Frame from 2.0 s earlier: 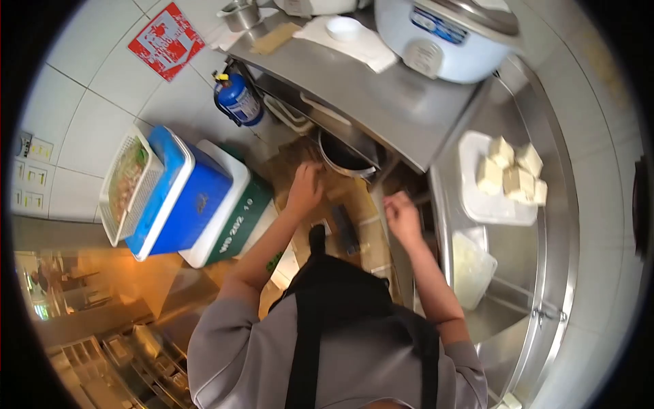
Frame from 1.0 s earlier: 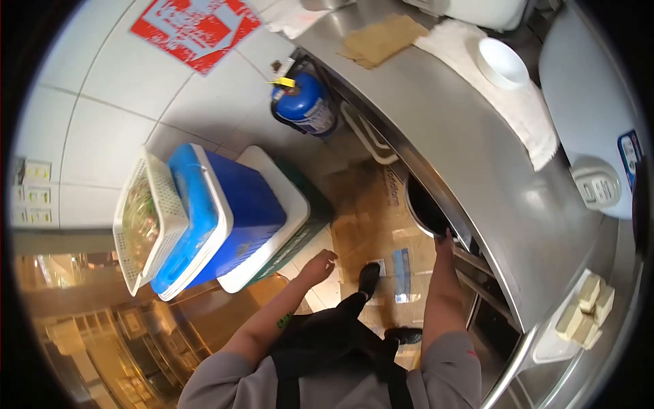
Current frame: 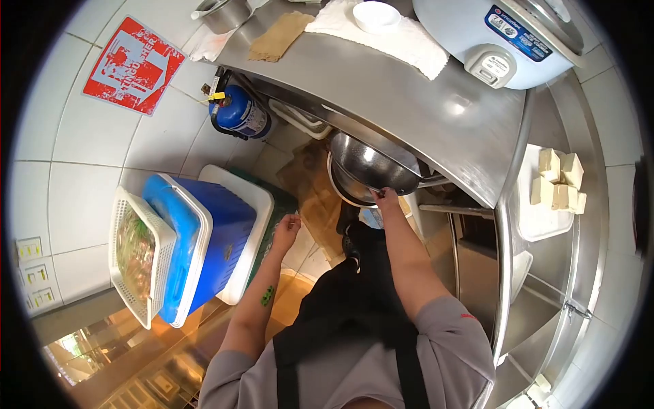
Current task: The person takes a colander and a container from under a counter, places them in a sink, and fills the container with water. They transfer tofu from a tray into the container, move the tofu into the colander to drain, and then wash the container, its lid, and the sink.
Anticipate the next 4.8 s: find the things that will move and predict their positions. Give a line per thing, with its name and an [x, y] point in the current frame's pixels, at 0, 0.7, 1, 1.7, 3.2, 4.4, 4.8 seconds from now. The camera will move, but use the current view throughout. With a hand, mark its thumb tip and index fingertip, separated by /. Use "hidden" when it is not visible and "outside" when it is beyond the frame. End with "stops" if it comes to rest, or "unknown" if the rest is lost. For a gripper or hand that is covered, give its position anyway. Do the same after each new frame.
stainless steel colander: [375, 164] [357, 175] [348, 181] [280, 189] outside [532, 374] [538, 375]
left hand: [299, 224]/[298, 220] [293, 228]/[296, 227] [306, 220]/[317, 224] [231, 214]/[243, 191] [549, 315]/[545, 313] [533, 355]/[531, 354] [537, 359]/[534, 358]
right hand: [384, 189]/[380, 189] [373, 201]/[374, 201] [363, 216]/[365, 216] [388, 271]/[375, 260] outside outside [520, 408]/[514, 408]

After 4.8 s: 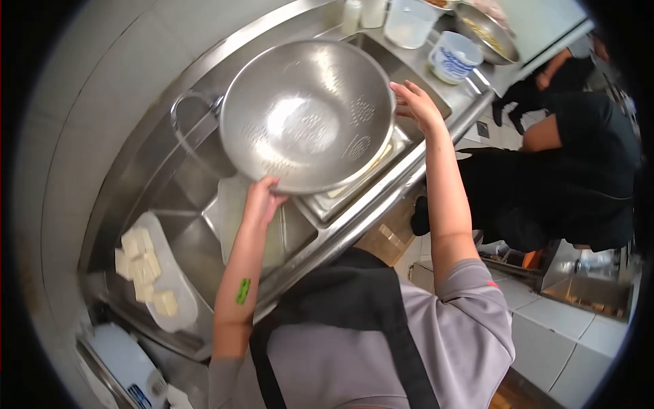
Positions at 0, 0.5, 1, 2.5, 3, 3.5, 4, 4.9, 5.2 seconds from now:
stainless steel colander: [308, 117] [291, 126] [296, 116] [326, 99] [331, 149] [340, 142] stops
clear rectangular plastic container: [245, 223] [245, 223] [245, 223] [245, 223] [245, 223] [245, 223] [246, 221] [234, 230] [222, 232]
small cut tofu pieces: hidden hidden hidden [256, 228] [256, 228] [256, 228] [250, 231] [240, 230] [230, 233]
left hand: [276, 177]/[282, 172] [258, 198]/[271, 194] [229, 247]/[236, 239] [221, 246]/[225, 244] [219, 254]/[222, 255] [242, 266]/[243, 271] [241, 260]/[246, 260] [215, 269]/[217, 265] [204, 280]/[200, 271]
right hand: [394, 87]/[400, 87] [377, 92]/[375, 92] [361, 79]/[360, 80] [390, 69]/[389, 65] [377, 130]/[376, 129] [245, 120]/[242, 119] [256, 176]/[256, 172] [254, 171]/[257, 173] [245, 166]/[251, 168]

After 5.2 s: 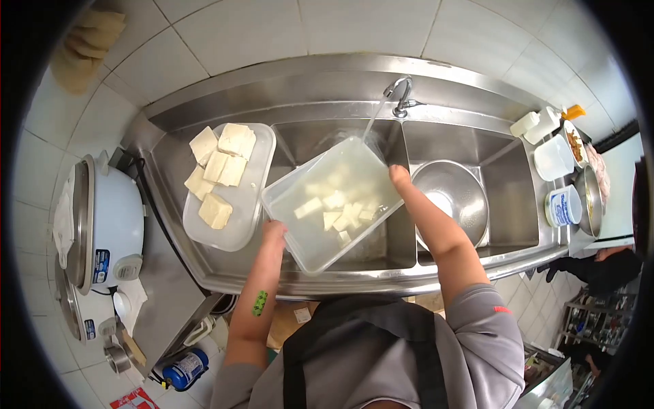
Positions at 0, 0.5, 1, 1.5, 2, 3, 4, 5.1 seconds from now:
stainless steel colander: [450, 202] [450, 202] [450, 202] [450, 202] [450, 202] [450, 202] [432, 204] [444, 211]
clear rectangular plastic container: [333, 203] [348, 208] [381, 222] [407, 208] [419, 197] [451, 175] [395, 216] [351, 212]
small cut tofu pieces: [337, 210] [355, 217] [416, 227] [454, 211] [462, 213] [478, 218] [435, 210] [448, 209]
left hand: [283, 228]/[281, 216] [274, 215]/[276, 199] [302, 200]/[304, 183] [351, 168]/[359, 153] [380, 147]/[387, 135] [511, 213]/[521, 208] [313, 268]/[304, 264] [432, 202]/[424, 195]
right hand: [389, 170]/[390, 174] [431, 186]/[429, 191] [458, 225]/[445, 224] [474, 219]/[466, 218] [477, 222]/[469, 220] [470, 198]/[458, 198] [478, 214]/[479, 216] [486, 212]/[488, 204]

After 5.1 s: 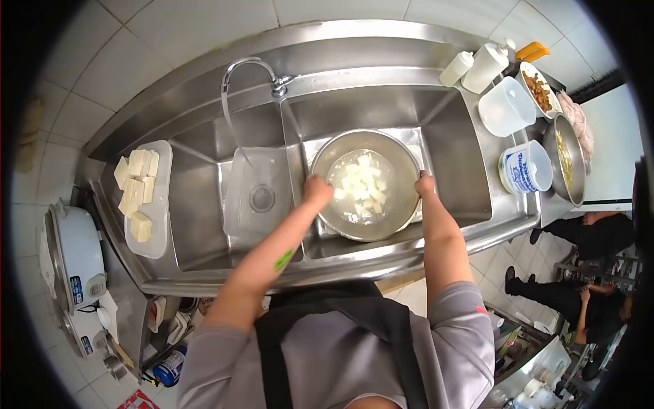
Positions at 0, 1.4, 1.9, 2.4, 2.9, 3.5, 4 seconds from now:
stainless steel colander: [366, 185] [426, 163] [385, 175] [347, 182] [356, 165] [371, 158] [383, 163]
small cut tofu pieces: [361, 185] [407, 164] [364, 168] [339, 174] [350, 166] [353, 165] [364, 158]
left hand: [326, 183]/[319, 175] [343, 116]/[346, 119] [270, 138]/[283, 151] [231, 158]/[247, 154] [241, 150]/[262, 144] [311, 128]/[324, 134] [389, 126]/[378, 133]
right hand: [420, 181]/[422, 171] [486, 140]/[490, 140] [459, 123]/[466, 125] [429, 123]/[436, 125] [433, 122]/[440, 124] [423, 129]/[430, 129] [424, 128]/[427, 125]

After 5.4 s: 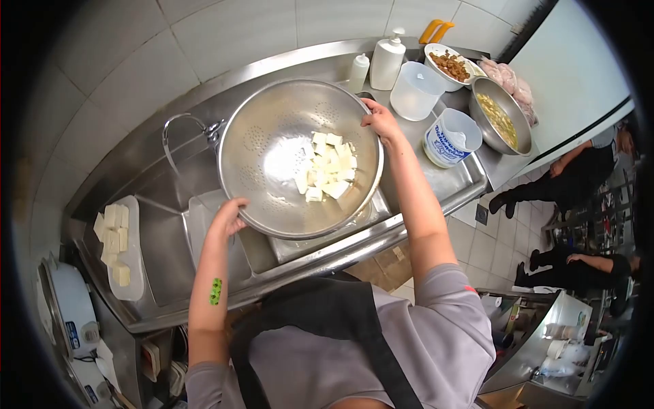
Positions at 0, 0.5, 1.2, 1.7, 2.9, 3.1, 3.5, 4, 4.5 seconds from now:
stainless steel colander: [300, 160] [342, 164] [461, 94] [478, 102] stops
clear rectangular plastic container: [213, 230] [213, 230] [213, 230] [213, 230] [213, 230] [198, 234] [210, 231] [190, 231] [160, 214]
small cut tofu pieces: [327, 167] [368, 179] [474, 122] [485, 125] hidden hidden hidden hidden hidden
chrome faucet lever: [217, 126] [217, 126] [217, 126] [217, 126] [217, 126] [212, 126] [213, 125] [202, 131] [202, 131]
left hand: [245, 198]/[249, 199] [290, 212]/[295, 205] [425, 91]/[420, 95] [466, 87]/[445, 92] [187, 254]/[190, 253] [191, 253]/[193, 253] [201, 246]/[199, 246] [185, 236]/[186, 234] [150, 228]/[146, 227]
right hand: [363, 125]/[353, 103] [450, 121]/[448, 117] [521, 135]/[521, 123] [520, 148]/[520, 142] [185, 156]/[181, 161] [191, 142]/[194, 135] [210, 136]/[211, 125] [175, 184]/[174, 184] [171, 191]/[168, 182]

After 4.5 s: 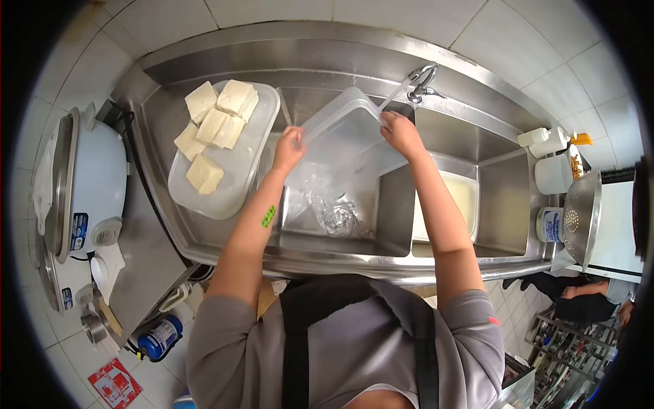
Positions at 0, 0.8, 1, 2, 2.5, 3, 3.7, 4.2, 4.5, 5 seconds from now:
clear rectangular plastic container: [345, 143] [388, 153] [387, 146] [340, 196] [338, 191] [333, 183] stops
left hand: [300, 145]/[298, 141] [359, 107]/[365, 96] [357, 129]/[375, 121] [320, 174]/[339, 167] [316, 155]/[320, 142] [393, 147]/[387, 132] [419, 191]/[425, 167] [418, 192]/[423, 165] [418, 191]/[421, 168] [416, 191]/[419, 170]
right hand: [384, 130]/[383, 117] [370, 145]/[382, 134] [368, 154]/[373, 139] [441, 83]/[437, 82] [455, 181]/[459, 173] [495, 249]/[492, 247] [437, 198]/[434, 193] [418, 179]/[416, 175] [416, 178]/[415, 176] [415, 191]/[414, 178]

